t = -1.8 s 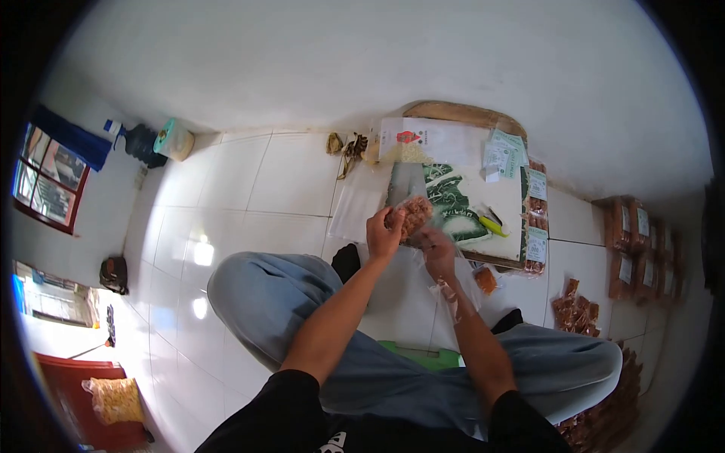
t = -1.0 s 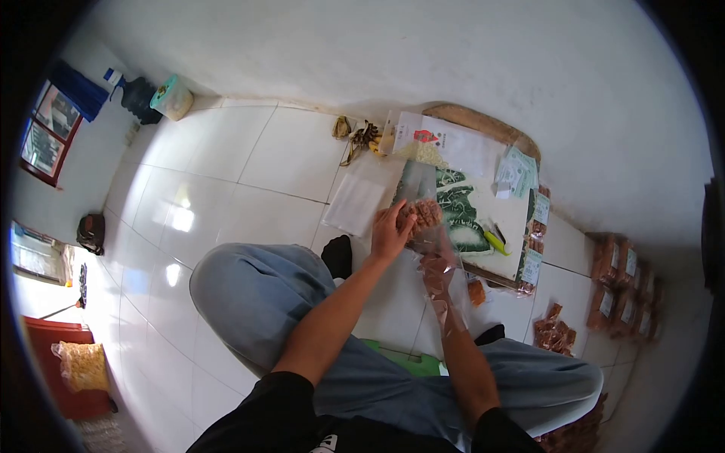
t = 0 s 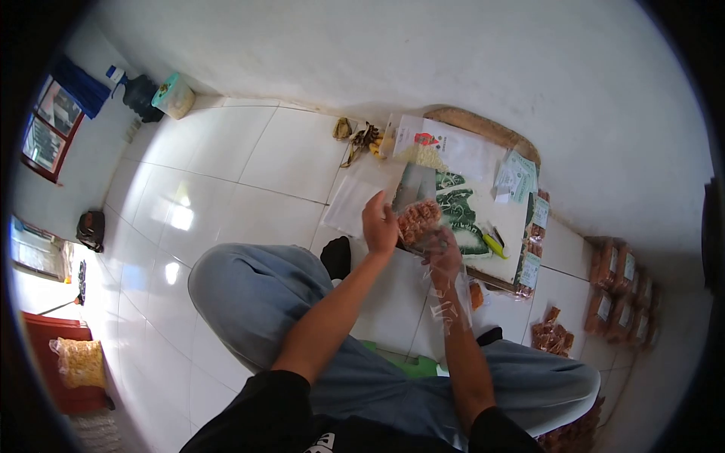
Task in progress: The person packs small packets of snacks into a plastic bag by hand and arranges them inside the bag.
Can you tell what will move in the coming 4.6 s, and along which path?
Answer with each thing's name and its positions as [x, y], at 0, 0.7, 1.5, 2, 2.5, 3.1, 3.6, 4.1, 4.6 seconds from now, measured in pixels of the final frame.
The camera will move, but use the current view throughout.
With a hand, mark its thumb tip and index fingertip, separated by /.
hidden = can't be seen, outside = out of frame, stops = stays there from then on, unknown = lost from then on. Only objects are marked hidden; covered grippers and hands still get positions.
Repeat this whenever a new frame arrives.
left hand: [397, 205]/[393, 190] [410, 229]/[386, 210] [412, 228]/[393, 216] [412, 228]/[390, 212] [407, 229]/[392, 211] [415, 228]/[410, 194] [398, 202]/[388, 191] [405, 211]/[389, 202] [403, 209]/[392, 202]
right hand: [428, 239]/[439, 225] [416, 249]/[414, 241] [413, 248]/[411, 239] [421, 246]/[420, 240] [417, 248]/[414, 234] [429, 230]/[436, 214] [429, 237]/[432, 226] [414, 245]/[409, 236] [420, 246]/[422, 228]

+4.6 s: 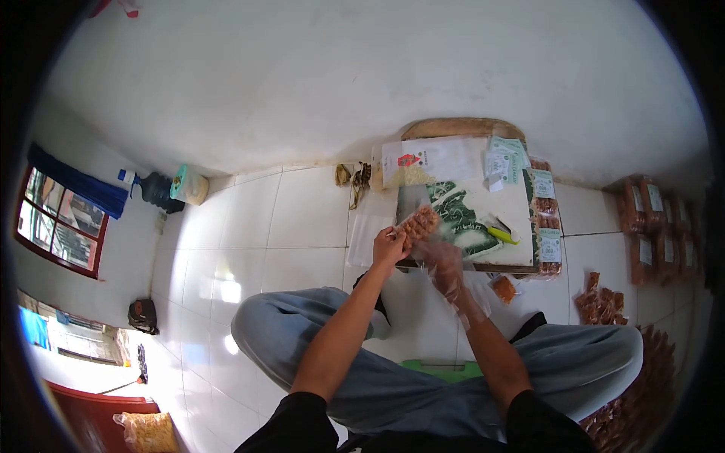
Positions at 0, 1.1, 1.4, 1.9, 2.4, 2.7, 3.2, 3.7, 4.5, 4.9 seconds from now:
clear plastic bag with snack packets: [432, 243] [435, 247] [436, 245] [438, 242] [445, 247] [450, 248] [451, 241] [449, 237] [435, 243] [433, 243]
left hand: [404, 231]/[395, 227] [410, 236]/[402, 233] [409, 233]/[403, 234] [409, 230]/[404, 232] [411, 248]/[424, 211] [412, 255]/[440, 213] [414, 256]/[432, 206] [418, 259]/[427, 204] [407, 257]/[422, 207] [409, 253]/[422, 207]
right hand: [426, 259]/[421, 243] [429, 255]/[430, 251] [433, 253]/[430, 243] [440, 248]/[435, 229] [483, 282]/[468, 264] [485, 329]/[485, 302] [503, 295]/[502, 285] [532, 256]/[518, 251] [446, 254]/[443, 241] [434, 252]/[428, 240]

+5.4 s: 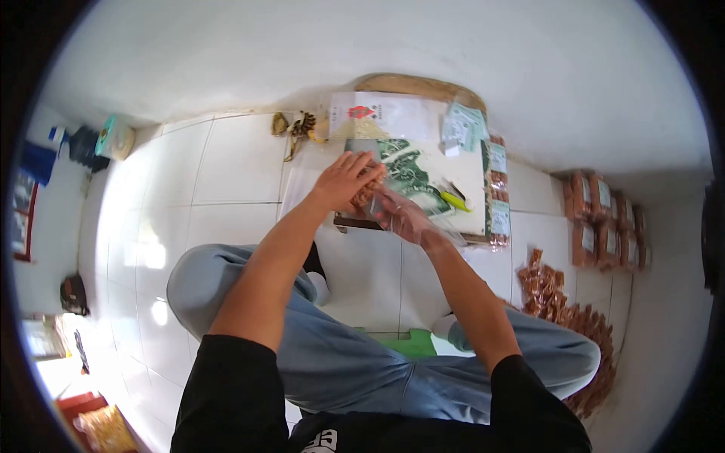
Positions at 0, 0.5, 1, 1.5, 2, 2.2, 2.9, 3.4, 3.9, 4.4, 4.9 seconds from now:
clear plastic bag with snack packets: [391, 202] [400, 199] [402, 195] [404, 195] [404, 195] [404, 195] [404, 195] [407, 197] [398, 192] stops
bunch of small orange snack packets: hidden hidden [504, 305] [504, 301] [515, 272] [516, 274] [507, 269] [490, 267] [495, 266] [508, 225] [486, 219]
small orange snack packet: hidden hidden hidden hidden [490, 277] [484, 267] [484, 267] [483, 266] [486, 265] [485, 221] hidden
left hand: [357, 213]/[383, 167] [362, 216]/[379, 159] [368, 216]/[382, 159] [375, 215]/[381, 157] unknown
right hand: [386, 201]/[377, 188] [501, 215]/[472, 223] [518, 257]/[523, 258] [492, 308]/[501, 292] [503, 275]/[508, 268] [506, 276]/[515, 272] [496, 268]/[499, 268] [478, 270]/[484, 270] [490, 274]/[487, 270] [526, 202]/[505, 214] [500, 206]/[475, 196]

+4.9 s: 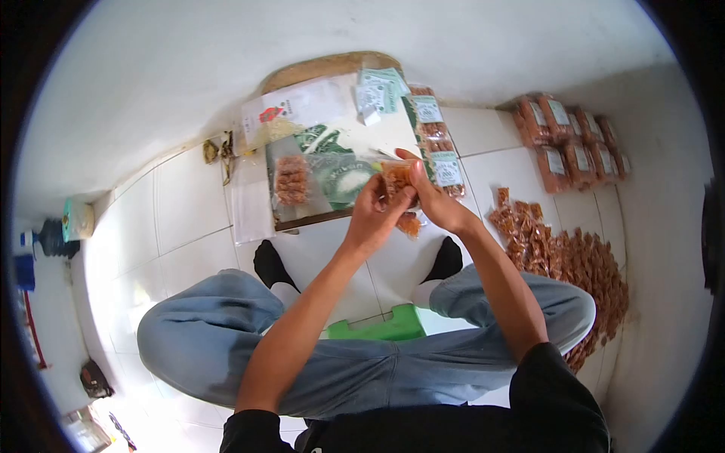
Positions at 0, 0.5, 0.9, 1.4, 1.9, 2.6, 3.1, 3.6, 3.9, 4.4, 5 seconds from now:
bunch of small orange snack packets: [398, 181] [393, 188] [393, 181] [409, 188] [406, 233] [376, 217] [375, 219] [379, 212] [382, 220] [405, 224] [459, 196]
small orange snack packet: [478, 242] [478, 242] [478, 232] [432, 181] hidden hidden hidden hidden hidden hidden hidden
left hand: [410, 187]/[406, 176] [396, 187]/[394, 183] [400, 187]/[395, 174] [404, 186]/[408, 176] [395, 213]/[406, 216] [358, 190]/[398, 193] [344, 190]/[396, 198] [374, 187]/[395, 195] [378, 193]/[392, 200] [388, 198]/[409, 209] [426, 215]/[407, 226]
right hand: [418, 160]/[396, 157] [483, 239]/[486, 225] [475, 226]/[481, 224] [432, 201]/[426, 165] [409, 249]/[404, 187] [396, 243]/[384, 190] [394, 250]/[373, 213] [392, 246]/[384, 187] [393, 252]/[390, 196] [411, 252]/[407, 203] [451, 215]/[460, 183]

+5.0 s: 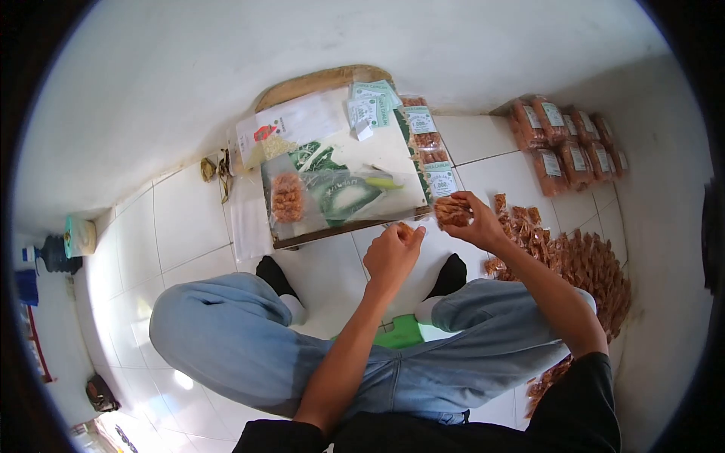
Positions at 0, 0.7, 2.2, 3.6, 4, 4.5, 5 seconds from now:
clear plastic bag with snack packets: [328, 197] [328, 200] [329, 201] [321, 208] [330, 218] [328, 213] [333, 208]
bunch of small orange snack packets: [452, 211] [409, 203] [387, 208] [349, 214] [335, 221] [324, 220] [326, 218]
left hand: [421, 230]/[403, 241] [405, 230]/[389, 236] [412, 235]/[395, 242] [395, 250]/[391, 255] [371, 260]/[368, 257] [296, 200]/[282, 189] [300, 190]/[289, 177]
right hand: [446, 229]/[454, 195] [415, 199]/[405, 193] [394, 214]/[392, 189] [356, 221]/[357, 199] [341, 232]/[340, 199] [343, 231]/[327, 201] [347, 240]/[325, 203]

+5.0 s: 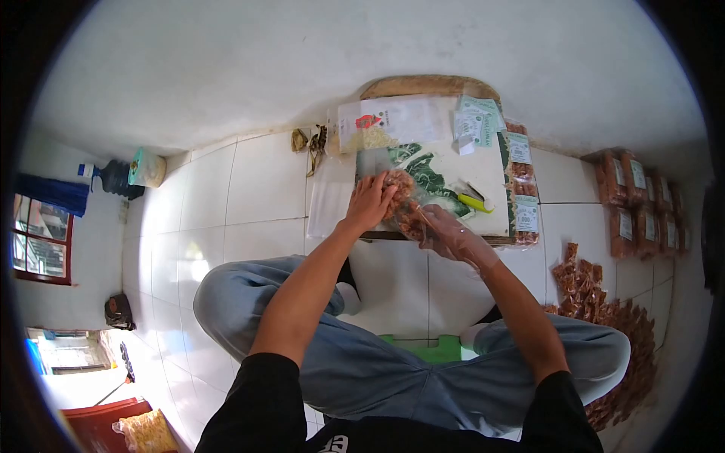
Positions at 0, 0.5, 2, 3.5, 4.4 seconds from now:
clear plastic bag with snack packets: [417, 213] [417, 215] [417, 217] [411, 218] [408, 225]
left hand: [394, 188]/[385, 172] [394, 186]/[385, 171] [448, 270]/[451, 280] [407, 195]/[375, 175] [408, 193]/[373, 174]
right hand: [426, 248]/[415, 207] [415, 239]/[413, 210] [408, 231]/[417, 205] [408, 227]/[404, 213] [554, 280]/[558, 272]

